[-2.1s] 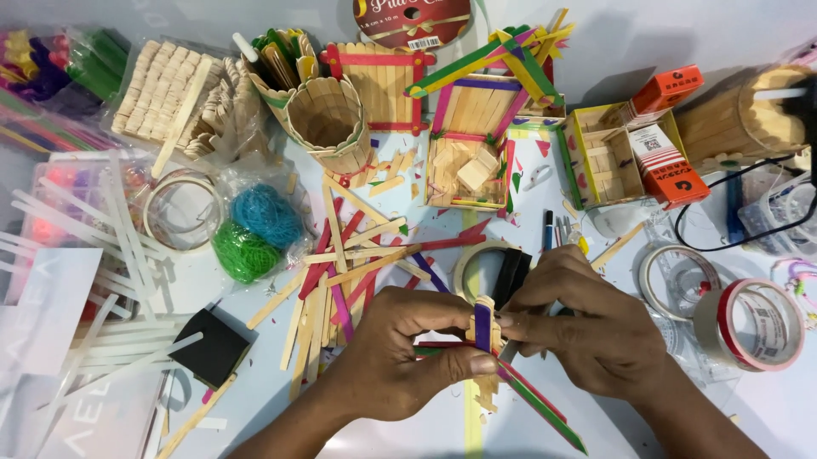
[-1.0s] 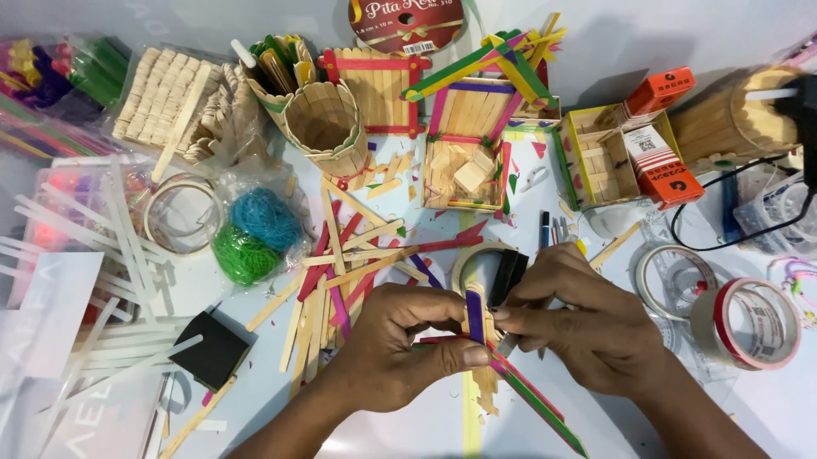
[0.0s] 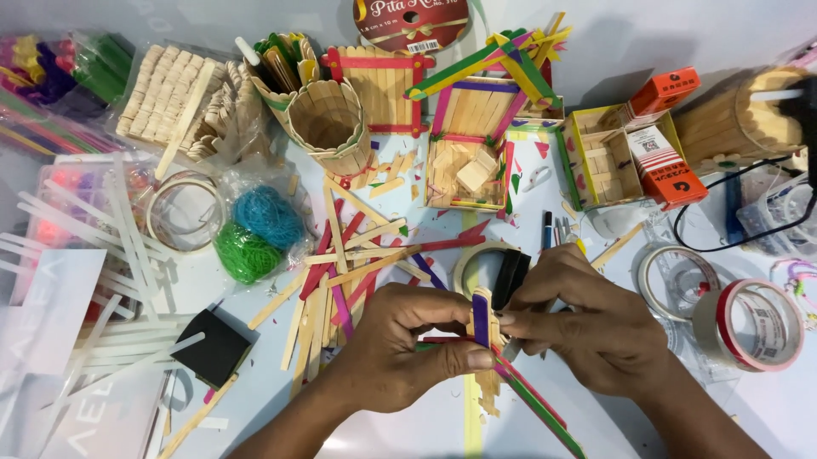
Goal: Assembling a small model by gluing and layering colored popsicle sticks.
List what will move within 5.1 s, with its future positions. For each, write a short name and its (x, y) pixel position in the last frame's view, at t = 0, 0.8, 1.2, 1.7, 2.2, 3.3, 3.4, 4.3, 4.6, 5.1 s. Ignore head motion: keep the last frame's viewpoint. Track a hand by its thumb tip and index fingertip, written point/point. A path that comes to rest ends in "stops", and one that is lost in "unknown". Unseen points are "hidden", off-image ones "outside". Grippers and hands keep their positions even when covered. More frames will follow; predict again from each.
popsicle stick airplane model: (483, 346) (483, 346) (483, 352) (483, 357) (480, 330) (464, 303) (465, 304) (440, 277) (436, 273) (419, 257)
small metal cutter blade: (511, 348) (509, 346) (507, 350) (506, 350) hidden (496, 260) (498, 261) (503, 246) (508, 247) (521, 250)
left hand: (493, 354)/(501, 338) (494, 354)/(498, 346) (492, 362)/(502, 347) (497, 364)/(500, 357) (493, 334)/(488, 334) (478, 297)/(473, 308) (478, 299)/(474, 302) (453, 274)/(446, 287) (447, 271)/(445, 277) (424, 253)/(406, 267)
right hand: (533, 330)/(505, 325) (537, 319)/(502, 322) (536, 322)/(498, 325) (529, 321)/(498, 327) (551, 288)/(512, 264) (525, 282)/(492, 262) (530, 281)/(494, 260) (527, 270)/(508, 239) (531, 262)/(511, 240) (544, 262)/(524, 246)

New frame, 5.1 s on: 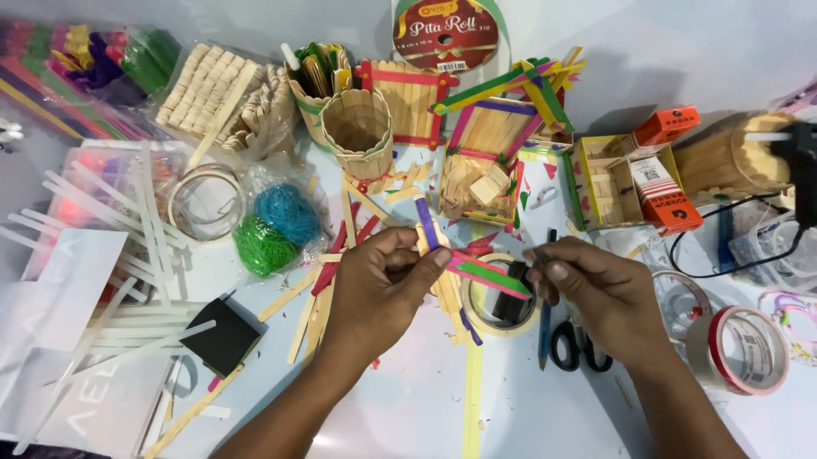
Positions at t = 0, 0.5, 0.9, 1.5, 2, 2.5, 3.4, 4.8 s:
popsicle stick airplane model: (438, 258) (426, 247) (428, 247) (431, 252) (431, 250) (454, 272) (456, 301) (468, 295)
small metal cutter blade: (532, 259) (496, 298) (489, 289) (490, 289) (476, 317) (561, 278) (538, 304) hidden
left hand: (444, 254)/(424, 267) (432, 238)/(392, 263) (434, 240)/(392, 265) (440, 247)/(399, 268) (436, 245)/(419, 244) (463, 271)/(447, 254) (455, 257)/(456, 259) (477, 292)/(480, 289)
right hand: (553, 271)/(535, 255) (513, 301)/(495, 310) (504, 303)/(489, 294) (506, 304)/(490, 290) (494, 325)/(477, 327) (516, 295)/(518, 298) (496, 320)/(492, 324) (580, 254)/(532, 287)

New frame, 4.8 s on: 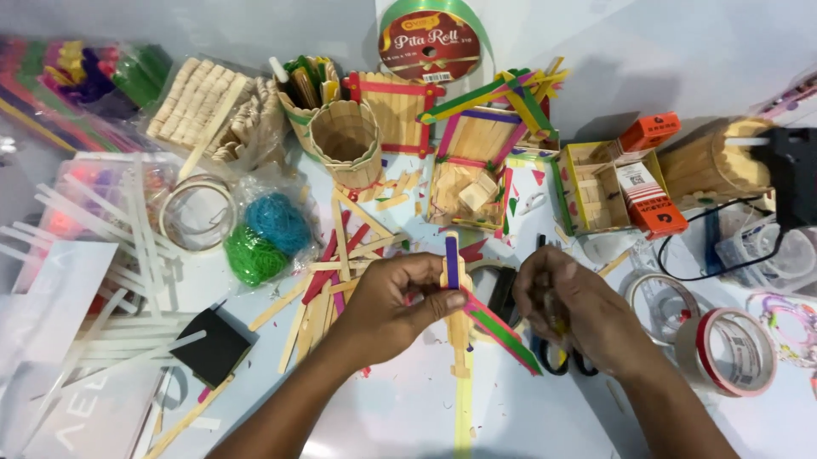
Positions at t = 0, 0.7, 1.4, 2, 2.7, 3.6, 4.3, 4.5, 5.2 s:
popsicle stick airplane model: (456, 301) (473, 325) (481, 337) (480, 336) (479, 337) (477, 337) (482, 341) (482, 330) (474, 323)
small metal cutter blade: hidden hidden (489, 342) (484, 354) (481, 359) (480, 351) (502, 342) (530, 279) (502, 289)
small yellow glue bottle: (559, 326) (583, 308) (608, 288) stops
left hand: (464, 298)/(468, 295) (477, 321)/(488, 321) (482, 331)/(488, 330) (481, 336)/(489, 337) (482, 334)/(490, 336) (482, 335)/(492, 335) (486, 339)/(489, 343) (490, 328)/(491, 326) (491, 324)/(489, 313)
right hand: (565, 259)/(520, 292) (512, 338)/(505, 300) (501, 345)/(502, 333) (499, 358)/(503, 334) (497, 359)/(494, 343) (498, 349)/(505, 326) (508, 344)/(512, 325) (548, 283)/(535, 278) (521, 299)/(503, 288)

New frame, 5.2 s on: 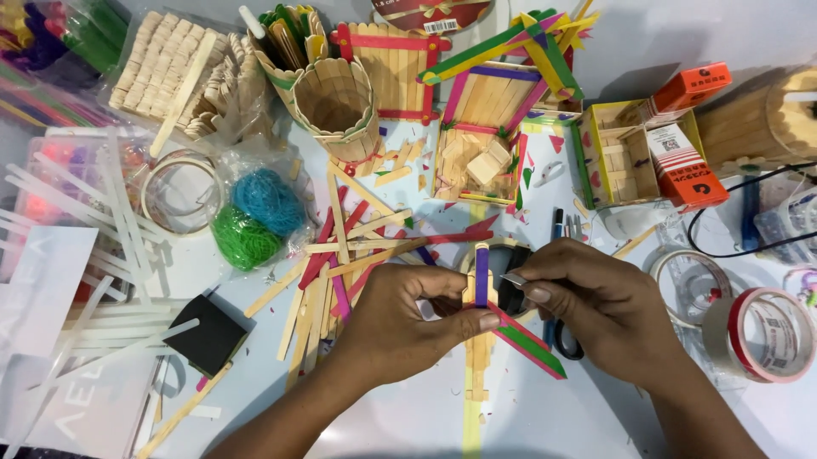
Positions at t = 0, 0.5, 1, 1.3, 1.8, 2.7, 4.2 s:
small metal cutter blade: (513, 279) (506, 278) (509, 297) (504, 313) (501, 315) (496, 322) (500, 326)
left hand: (500, 319)/(499, 306) (498, 316)/(481, 321) (491, 312)/(450, 317) (490, 314)/(495, 308) stops
right hand: (535, 290)/(515, 277) (530, 294)/(509, 276) (526, 315)/(515, 288) (523, 321)/(513, 300) (519, 321)/(510, 299) (520, 311)/(506, 302) (520, 318)/(511, 303)

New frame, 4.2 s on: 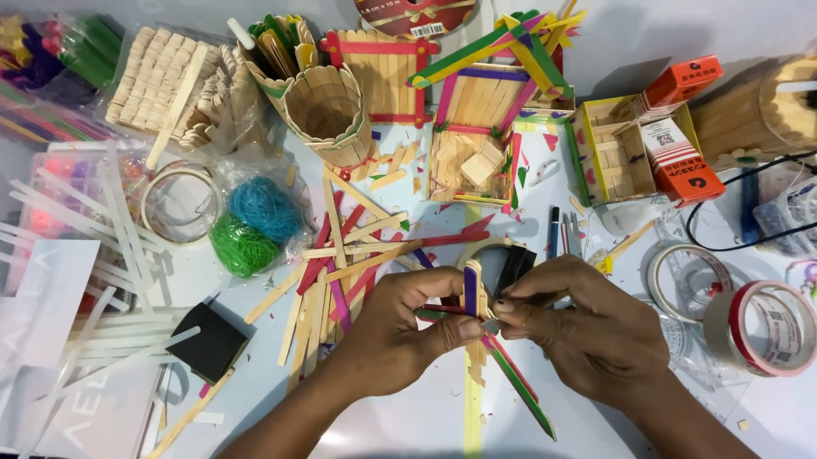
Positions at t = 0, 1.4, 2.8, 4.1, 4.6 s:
small metal cutter blade: (492, 326) (494, 330) (509, 329) hidden (518, 275)
left hand: (485, 323)/(490, 314) (489, 328)/(497, 314) (489, 332)/(497, 324) (497, 339)/(487, 334) (499, 328)/(483, 324)
right hand: (511, 318)/(501, 303) (524, 315)/(504, 313) (544, 317)/(525, 319) (562, 309)/(526, 303) (534, 287)/(520, 272)

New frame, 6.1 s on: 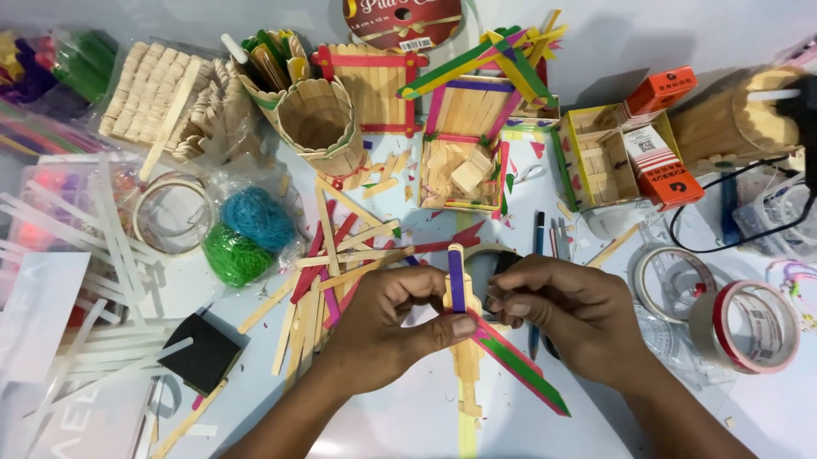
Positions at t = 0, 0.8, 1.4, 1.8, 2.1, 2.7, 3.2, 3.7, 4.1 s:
popsicle stick airplane model: (462, 324) (467, 331) (465, 337) (467, 340) (468, 342) (467, 337) (467, 336) stops
left hand: (475, 321)/(472, 316) (481, 333)/(485, 320) (478, 339)/(484, 329) (480, 344)/(487, 330) (481, 344)/(482, 340) (481, 341)/(485, 328) (480, 339)/(479, 325) (477, 336)/(477, 324) (474, 331)/(478, 318)
right hand: (514, 306)/(500, 281) (504, 311)/(494, 299) (503, 323)/(494, 305) (505, 326)/(491, 311) (506, 331)/(492, 318) (506, 326)/(492, 311) (504, 326)/(491, 308) (504, 335)/(491, 311) (505, 328)/(491, 300)

